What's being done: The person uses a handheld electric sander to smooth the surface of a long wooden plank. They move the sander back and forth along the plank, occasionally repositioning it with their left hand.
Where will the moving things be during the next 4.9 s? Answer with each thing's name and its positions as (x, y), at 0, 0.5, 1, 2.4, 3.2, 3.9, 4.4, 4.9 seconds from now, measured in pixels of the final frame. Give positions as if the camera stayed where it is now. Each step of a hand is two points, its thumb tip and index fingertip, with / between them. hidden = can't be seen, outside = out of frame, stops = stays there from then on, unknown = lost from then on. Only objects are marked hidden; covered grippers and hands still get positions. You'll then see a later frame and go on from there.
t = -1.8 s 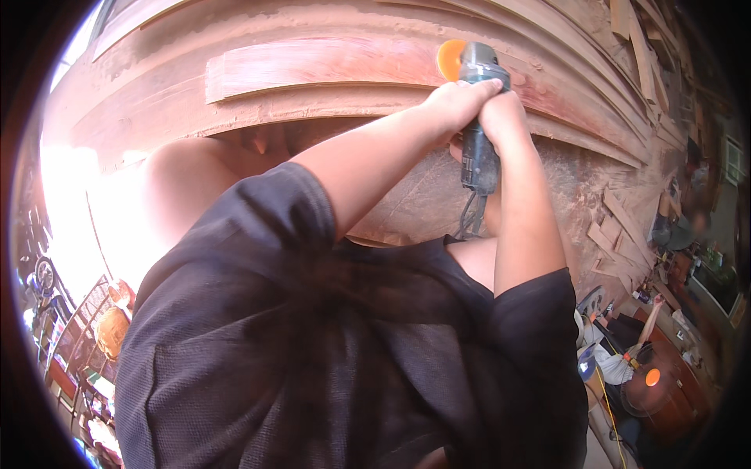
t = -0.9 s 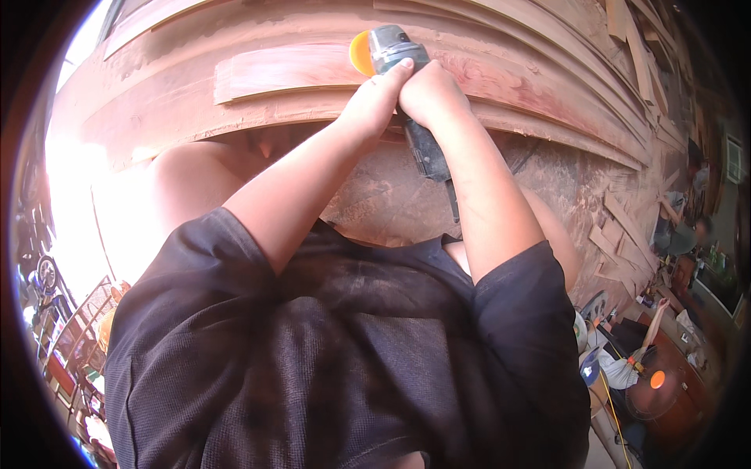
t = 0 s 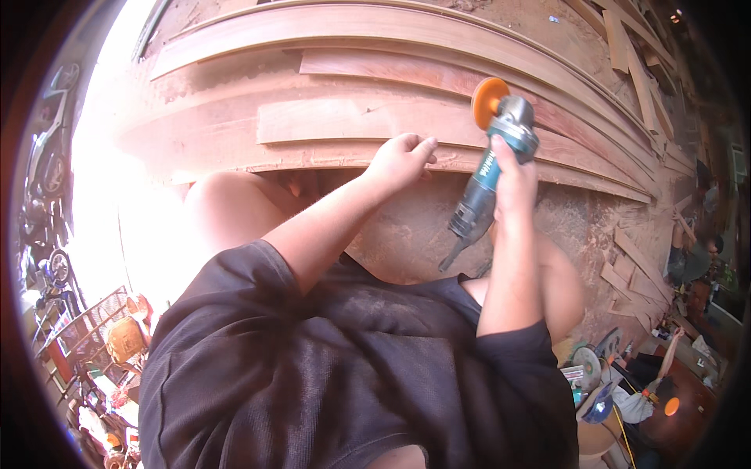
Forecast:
teal electric sander with orange disc: (492, 164) (554, 212) (553, 215) (478, 166) (463, 172) (408, 142) (475, 158) (463, 149)
long reddish wooden plank: (481, 88) (499, 96) (475, 102) (452, 120) stops
left hand: (433, 136)/(427, 145) (303, 53)/(303, 58) (263, 99)/(265, 102) (489, 137)/(484, 161) (470, 147)/(467, 169) (409, 111)/(413, 128) (489, 127)/(471, 146) (468, 121)/(455, 142)
right hand: (498, 140)/(497, 138) (584, 199)/(565, 190) (591, 206)/(570, 192) (464, 147)/(481, 155) (451, 156)/(474, 156) (404, 129)/(424, 121) (465, 131)/(468, 139) (449, 128)/(458, 132)

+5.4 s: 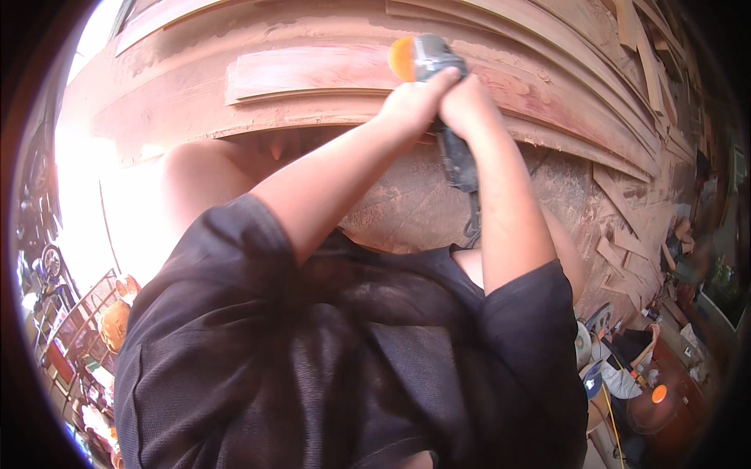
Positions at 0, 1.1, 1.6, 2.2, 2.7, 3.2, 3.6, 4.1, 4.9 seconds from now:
teal electric sander with orange disc: (447, 108) (415, 98) (508, 129) (484, 131) (461, 137) (493, 143) (460, 138) (475, 137) (446, 135)
left hand: (452, 72)/(442, 95) (417, 64)/(422, 88) (526, 97)/(502, 112) (493, 104)/(479, 127) (478, 106)/(461, 129) (507, 116)/(489, 136) (475, 106)/(457, 130) (487, 111)/(471, 136) (453, 107)/(451, 131)
right hand: (434, 83)/(448, 89) (415, 85)/(434, 81) (501, 99)/(500, 110) (469, 108)/(480, 116) (453, 113)/(469, 119) (482, 119)/(490, 126) (451, 114)/(464, 120) (463, 116)/(480, 122) (434, 121)/(460, 118)

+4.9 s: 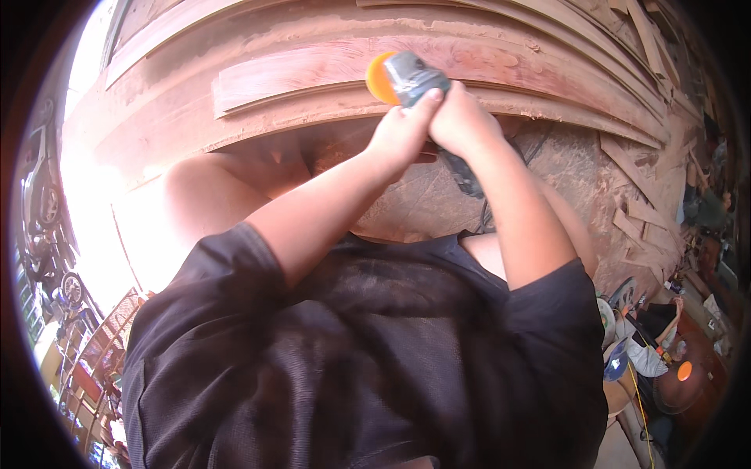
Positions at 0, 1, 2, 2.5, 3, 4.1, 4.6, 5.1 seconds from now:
teal electric sander with orange disc: (435, 117) (469, 102) (467, 97) (493, 119) (491, 115) (347, 108) (458, 109) (323, 103)
long reddish wooden plank: (434, 59) (434, 59) (434, 59) (431, 56) (433, 60) (375, 68) stops
left hand: (435, 87)/(440, 113) (471, 67)/(457, 96) (466, 61)/(451, 90) (364, 82)/(361, 44) (302, 78)/(299, 51) (324, 71)/(351, 87) (470, 70)/(465, 90) (298, 76)/(324, 90)
right hand: (420, 104)/(448, 98) (450, 73)/(458, 79) (443, 67)/(453, 74) (500, 89)/(495, 90) (531, 81)/(488, 76) (316, 91)/(341, 85) (436, 76)/(438, 81) (310, 94)/(337, 78)

